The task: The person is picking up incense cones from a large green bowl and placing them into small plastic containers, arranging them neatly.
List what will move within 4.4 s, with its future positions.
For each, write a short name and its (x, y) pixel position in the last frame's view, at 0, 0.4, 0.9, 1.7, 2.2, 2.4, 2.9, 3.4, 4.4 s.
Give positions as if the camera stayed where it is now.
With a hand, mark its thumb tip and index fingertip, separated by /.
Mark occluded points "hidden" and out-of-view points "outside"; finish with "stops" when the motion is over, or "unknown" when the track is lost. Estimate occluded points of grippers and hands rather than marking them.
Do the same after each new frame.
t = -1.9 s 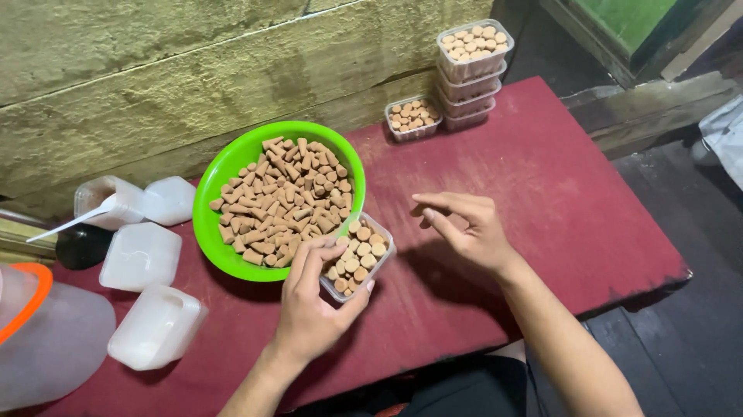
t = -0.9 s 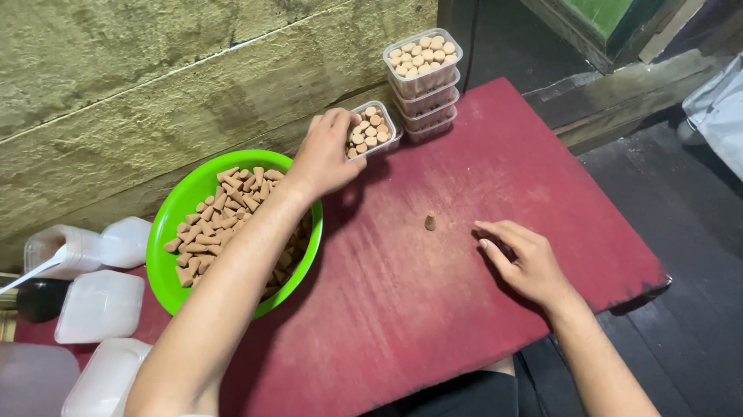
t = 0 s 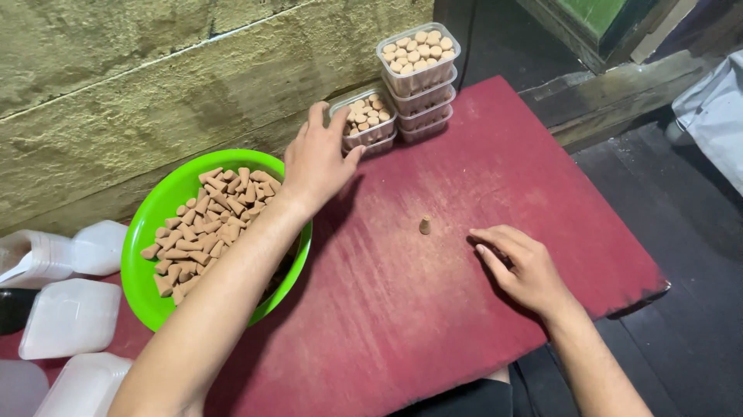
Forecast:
large green bowl of incense cones: (216, 241) (216, 241) (216, 241) (208, 247) (235, 233) (241, 216) (241, 214) (232, 218) (216, 237)
left hand: (361, 153)/(348, 114) (353, 270)/(343, 242) (256, 352)/(261, 355) (195, 328)/(162, 327) (204, 327)/(165, 312) (202, 311)/(161, 293) (202, 293)/(169, 271) (193, 294)/(146, 253) (177, 308)/(134, 272)
right hand: (479, 248)/(467, 235) (477, 251)/(466, 238) (474, 253)/(465, 245) (448, 267)/(443, 248) (311, 236)/(314, 210) (322, 231)/(329, 206) (312, 235)/(330, 201) (311, 237)/(326, 196) (295, 253)/(309, 190)

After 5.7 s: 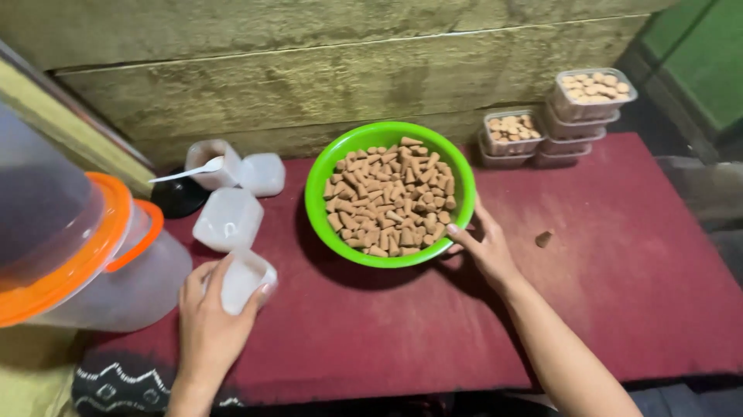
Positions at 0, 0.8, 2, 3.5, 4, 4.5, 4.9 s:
empty clear plastic container: (240, 285) (296, 226) (416, 191) (392, 122) (385, 134) (385, 139) (391, 152)
left hand: (263, 291)/(231, 257) (323, 239)/(286, 207) (426, 213)/(388, 167) (415, 159)/(345, 80) (363, 124)/(364, 77) (354, 117)/(369, 77) (352, 105)/(382, 86)
right hand: (448, 228)/(457, 191) (452, 228)/(462, 182) (484, 209)/(485, 196) (405, 192)/(387, 155) (387, 218)/(364, 178) (399, 210)/(375, 179) (414, 188)/(387, 173)

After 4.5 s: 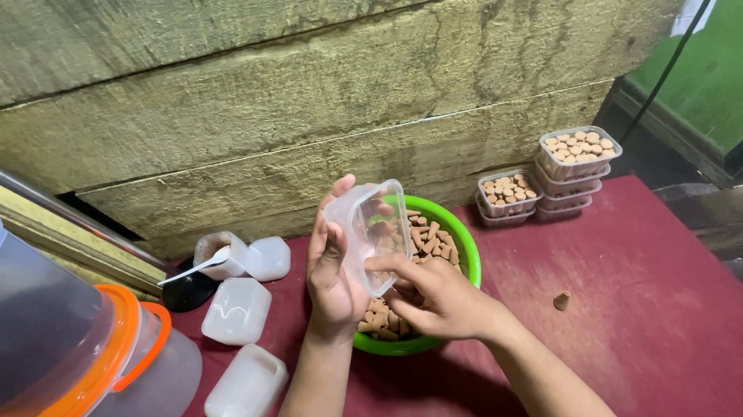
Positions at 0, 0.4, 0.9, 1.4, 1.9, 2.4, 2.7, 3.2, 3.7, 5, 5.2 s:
empty clear plastic container: (370, 235) (378, 245) (397, 238) (392, 246) (392, 247) (366, 235) (384, 251) (370, 253) (361, 260) (362, 260) (355, 265)
left hand: (334, 227)/(349, 180) (333, 213)/(363, 185) (432, 302)/(356, 178) (385, 291)/(377, 196) (386, 274)/(384, 193) (356, 252)/(356, 180) (363, 253)/(387, 198) (350, 264)/(378, 198) (331, 277)/(373, 213) (325, 279)/(378, 217) (310, 281)/(371, 222)
right hand: (394, 300)/(366, 273) (407, 275)/(378, 265) (416, 299)/(401, 295) (412, 286)/(384, 278) (417, 261)/(391, 239) (420, 260)/(427, 262) (423, 254)/(400, 218) (404, 277)/(375, 246) (372, 320)/(353, 274) (376, 306)/(365, 250) (364, 332)/(349, 281)

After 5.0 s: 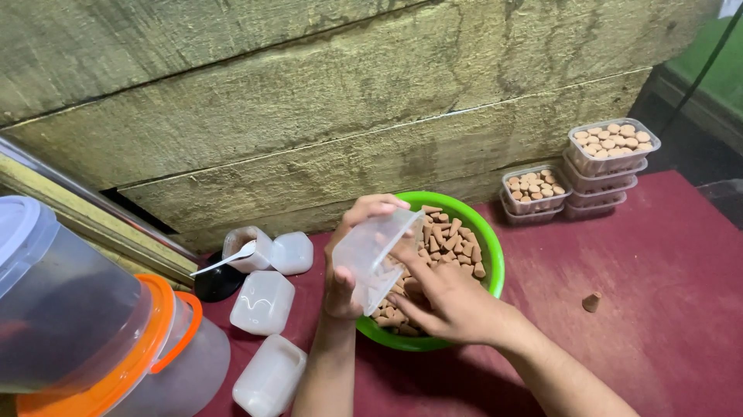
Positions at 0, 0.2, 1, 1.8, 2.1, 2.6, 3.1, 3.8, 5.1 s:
empty clear plastic container: (376, 255) (370, 259) (379, 246) (395, 259) (401, 255) (400, 258) (400, 270) (397, 260) (403, 241)
left hand: (340, 273)/(394, 213) (325, 274)/(386, 218) (336, 239)/(389, 208) (356, 233)/(408, 228) (354, 224)/(420, 243) (407, 336)/(358, 192) (372, 327)/(389, 205) (384, 300)/(401, 195) (378, 259)/(400, 189)
right hand: (393, 302)/(383, 246) (381, 326)/(366, 276) (405, 308)/(374, 276) (443, 260)/(403, 257) (445, 258)/(416, 264) (436, 303)/(406, 301) (428, 285)/(400, 273) (432, 279)/(401, 245) (436, 271)/(452, 264)

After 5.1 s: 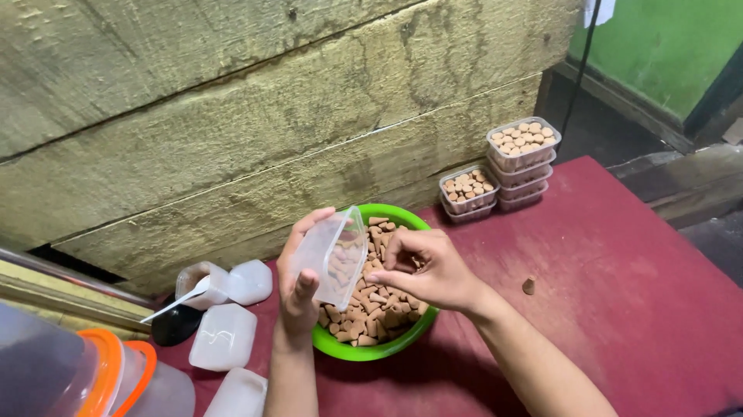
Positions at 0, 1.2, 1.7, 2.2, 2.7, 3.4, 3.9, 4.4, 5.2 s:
empty clear plastic container: (331, 257) (302, 284) (306, 282) (311, 281) (322, 286) (341, 287) (327, 291) (334, 293) (318, 295)
left hand: (302, 279)/(327, 208) (243, 300)/(319, 231) (248, 301)/(316, 229) (272, 311)/(322, 236) (264, 306)/(327, 243) (285, 289)/(350, 244) (268, 299)/(344, 249) (280, 297)/(353, 254) (266, 315)/(339, 267)
right hand: (368, 280)/(382, 271) (343, 334)/(305, 291) (340, 360)/(304, 339) (358, 315)/(337, 269) (370, 316)/(346, 252) (367, 337)/(325, 321) (378, 330)/(328, 293) (374, 325)/(341, 306) (340, 363)/(306, 333)

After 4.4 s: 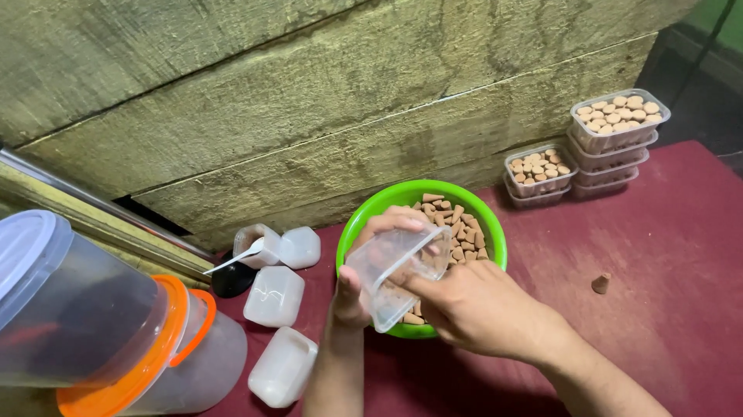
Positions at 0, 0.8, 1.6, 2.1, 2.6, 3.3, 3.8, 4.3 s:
empty clear plastic container: (398, 272) (380, 273) (371, 238) (383, 226) (399, 239) (392, 253) (395, 248) (385, 254)
left hand: (343, 271)/(419, 233) (327, 288)/(402, 245) (328, 250)/(386, 197) (339, 205)/(391, 188) (365, 208)/(417, 217) (363, 211)/(398, 206) (370, 207)/(403, 208) (342, 206)/(393, 202)
right hand: (429, 307)/(395, 283) (392, 342)/(359, 306) (388, 309)/(351, 270) (435, 253)/(392, 226) (446, 236)/(425, 238) (429, 258)/(399, 261) (443, 238)/(410, 222) (436, 256)/(398, 233)

